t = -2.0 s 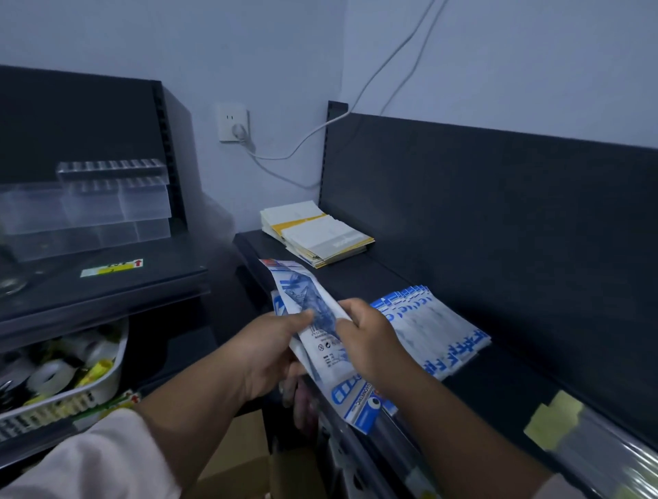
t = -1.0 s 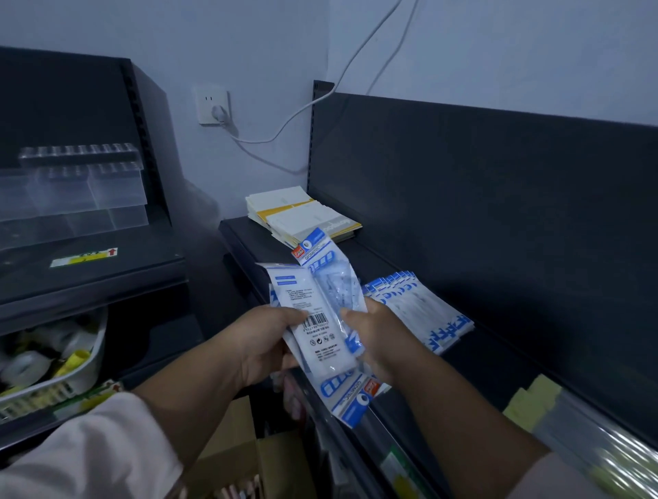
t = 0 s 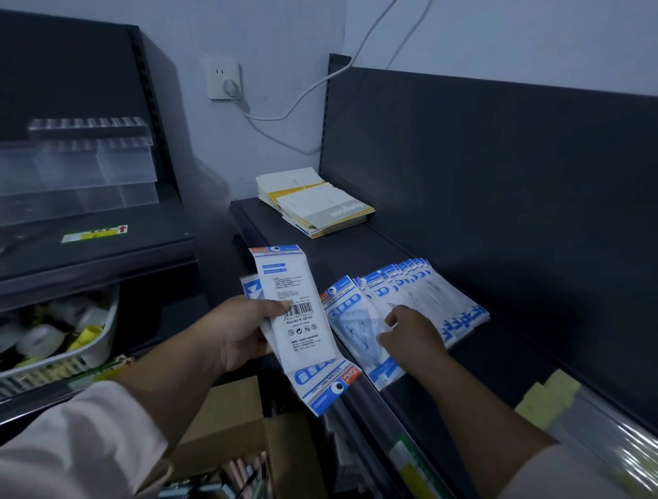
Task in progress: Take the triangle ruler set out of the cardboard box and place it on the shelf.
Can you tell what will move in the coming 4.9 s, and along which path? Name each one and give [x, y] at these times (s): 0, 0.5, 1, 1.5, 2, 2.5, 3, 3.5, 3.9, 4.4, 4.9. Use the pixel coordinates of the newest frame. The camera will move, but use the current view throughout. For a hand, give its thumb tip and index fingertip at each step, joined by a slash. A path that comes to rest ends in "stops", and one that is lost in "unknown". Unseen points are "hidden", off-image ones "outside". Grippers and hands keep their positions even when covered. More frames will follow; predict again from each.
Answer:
blue and white triangle ruler pack: [302, 327] [327, 326] [312, 284] [330, 292] [364, 326] [379, 344] [379, 344] hidden hidden hidden hidden
blue and white triangle ruler pack: [254, 290] [281, 288] [280, 280] [317, 344] [303, 334] [326, 339] [350, 308] [358, 324] [361, 326] [371, 317] [359, 323]
left hand: [291, 311]/[296, 302] [315, 299]/[320, 300] [316, 282]/[325, 288] [319, 299]/[322, 293] [288, 315]/[290, 304] [313, 307]/[318, 300] [340, 282]/[337, 253] [364, 346]/[356, 327] [377, 349]/[365, 313] [387, 342]/[375, 309] [381, 349]/[365, 317]
right hand: [382, 334]/[387, 325] [330, 321]/[330, 316] [322, 311]/[320, 291] [347, 308]/[351, 288] [382, 328]/[387, 311] [365, 292]/[363, 280] [374, 300]/[382, 292] [380, 332]/[389, 325] [384, 335]/[388, 311] [394, 329]/[397, 306] [380, 337]/[391, 310]

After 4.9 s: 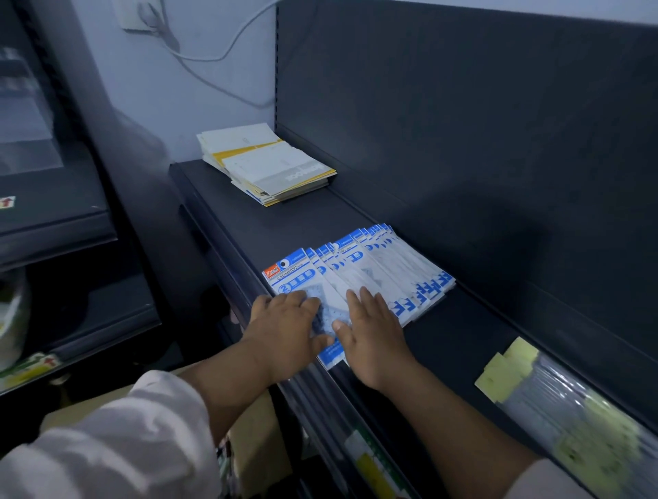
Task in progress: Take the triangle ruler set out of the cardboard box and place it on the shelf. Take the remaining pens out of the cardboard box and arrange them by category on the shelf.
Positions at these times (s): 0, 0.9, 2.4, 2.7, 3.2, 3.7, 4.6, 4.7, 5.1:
pastel green pen: hidden hidden hidden [191, 456] [178, 448] [184, 431] outside outside hidden
pastel blue pen: hidden hidden hidden hidden hidden [171, 436] outside outside hidden
pastel blue pen: hidden hidden hidden hidden hidden [93, 431] outside outside outside
clear pen with dark grip: hidden hidden hidden hidden hidden [80, 441] outside outside outside
black click pen: hidden hidden hidden hidden hidden [109, 432] outside outside outside
clear pen with black grip: hidden hidden hidden hidden hidden [133, 434] outside outside hidden
left hand: [337, 331]/[321, 296] [90, 406]/[81, 358] outside/[147, 464] outside/[137, 483] [128, 484]/[124, 478] [97, 465]/[94, 472] outside outside unknown
right hand: [337, 317]/[350, 286] [148, 403]/[161, 351] [191, 485]/[191, 470] [197, 465]/[191, 436] [184, 457]/[168, 422] [173, 426]/[162, 415] outside outside unknown

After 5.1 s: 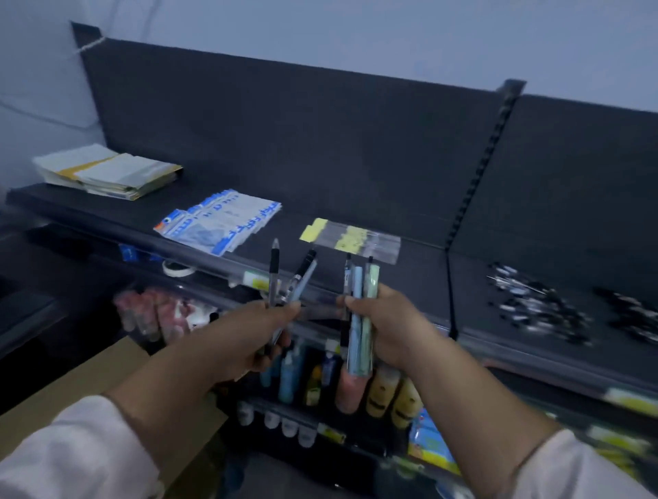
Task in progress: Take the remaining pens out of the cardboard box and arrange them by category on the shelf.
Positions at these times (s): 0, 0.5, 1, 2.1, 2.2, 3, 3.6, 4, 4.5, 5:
pastel green pen: [369, 319] outside [631, 312] outside outside outside outside [640, 301] [584, 266] outside
pastel blue pen: [356, 320] [642, 371] [601, 314] outside outside outside hidden hidden hidden hidden
pastel blue pen: [297, 293] [543, 320] [573, 304] outside outside outside outside [606, 284] [558, 286] [631, 292]
clear pen with dark grip: [273, 276] [518, 298] [548, 282] outside outside outside outside [583, 279] [528, 278] [593, 266]
black click pen: [301, 272] [546, 299] [572, 287] outside outside outside outside [586, 273] [533, 273] [605, 269]
clear pen with black grip: [347, 298] [618, 351] [582, 310] hidden hidden hidden hidden hidden hidden hidden
left hand: [298, 299]/[299, 313] [551, 325]/[540, 335] [577, 305]/[571, 318] outside outside outside outside [600, 303]/[594, 299] [549, 296]/[546, 294] [614, 288]/[610, 288]
right hand: [343, 300]/[343, 293] [608, 353]/[611, 343] [620, 325]/[610, 317] outside outside outside outside/[655, 283] [605, 285]/[608, 281] [566, 277]/[563, 276] [651, 281]/[655, 281]

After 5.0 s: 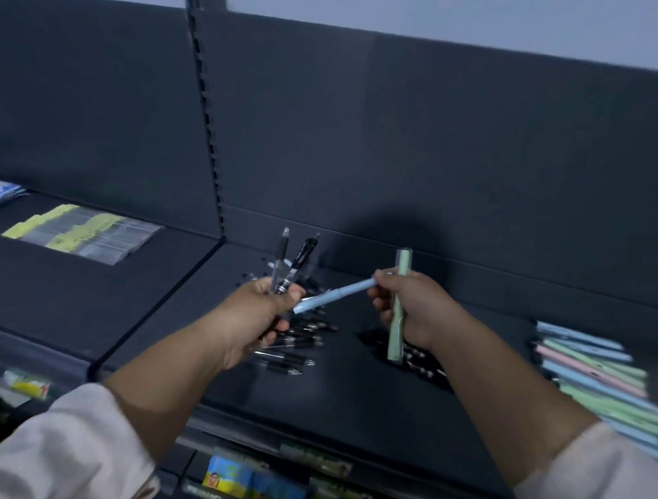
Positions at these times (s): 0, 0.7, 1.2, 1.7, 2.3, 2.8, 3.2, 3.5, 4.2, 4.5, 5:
pastel green pen: [399, 306] outside [626, 358] [623, 365] [618, 365] [613, 365] hidden hidden hidden hidden hidden
pastel blue pen: [335, 295] [611, 386] hidden hidden hidden hidden hidden hidden hidden hidden hidden
clear pen with dark grip: [280, 261] [503, 308] [499, 310] [499, 306] [498, 298] [366, 292] [304, 309] hidden hidden hidden hidden
black click pen: [297, 265] [521, 313] [512, 313] [513, 312] [509, 302] [435, 295] hidden hidden hidden hidden hidden
left hand: [302, 292]/[306, 291] [498, 322]/[505, 336] [492, 329]/[497, 334] [490, 324]/[497, 329] [489, 317]/[496, 325] [360, 303]/[359, 314] [295, 308]/[301, 302] [236, 304]/[231, 269] [40, 343]/[20, 296] outside outside
right hand: [372, 277]/[372, 278] outside [608, 312]/[593, 327] [624, 356]/[626, 357] [564, 310]/[555, 313] [442, 305]/[443, 301] [320, 312]/[319, 313] [295, 300]/[301, 295] [102, 317]/[112, 274] outside outside

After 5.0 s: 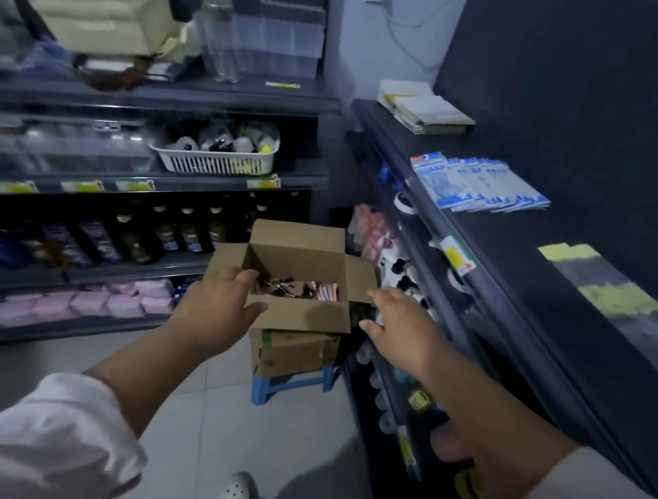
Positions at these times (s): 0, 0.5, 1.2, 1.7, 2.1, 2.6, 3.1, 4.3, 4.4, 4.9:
bunch of pink pens: [327, 292] [327, 292] [322, 283] [313, 292] [311, 295] [323, 271] [333, 238] [373, 195] [380, 200] [479, 299]
bunch of black and clear pens: hidden hidden hidden hidden [285, 293] [288, 276] [295, 244] [304, 163] [312, 163] [397, 211]
black click pen: hidden hidden hidden hidden hidden [310, 278] [315, 244] [347, 172] [356, 173] [453, 237]
left hand: [269, 298]/[259, 264] [267, 256]/[264, 243] [285, 279]/[287, 262] [285, 294]/[282, 280] [284, 295]/[282, 284] [280, 272]/[287, 264] [284, 244]/[287, 236] [321, 154]/[319, 158] [329, 151]/[330, 157] [425, 202]/[426, 212]
right hand: [361, 315]/[367, 287] [325, 257]/[333, 245] [314, 284]/[329, 274] [303, 298]/[319, 291] [301, 294]/[312, 293] [315, 271]/[315, 265] [321, 235]/[322, 230] [365, 185]/[367, 184] [372, 187]/[374, 188] [474, 265]/[481, 269]

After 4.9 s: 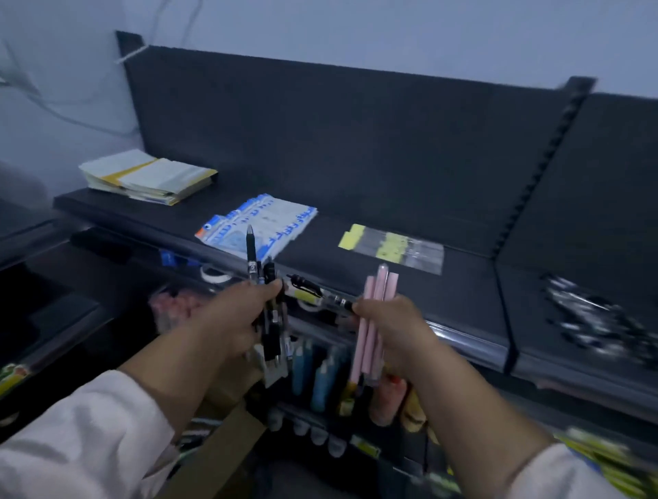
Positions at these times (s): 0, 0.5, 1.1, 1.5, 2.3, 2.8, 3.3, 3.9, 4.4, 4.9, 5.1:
bunch of pink pens: [373, 324] outside outside outside outside outside outside outside outside [655, 302] outside
bunch of black and clear pens: [265, 309] [560, 347] outside outside outside [602, 283] outside outside outside [593, 280] [622, 285]
black click pen: [322, 294] [635, 363] outside outside hidden hidden hidden hidden hidden hidden hidden
left hand: [282, 284]/[290, 293] [569, 318]/[583, 334] outside outside outside [615, 267]/[617, 276] outside outside outside [593, 289]/[602, 293] [615, 296]/[624, 298]
right hand: [353, 305]/[357, 302] outside outside outside outside [656, 302]/outside outside outside outside [653, 319]/outside [656, 306]/[656, 299]

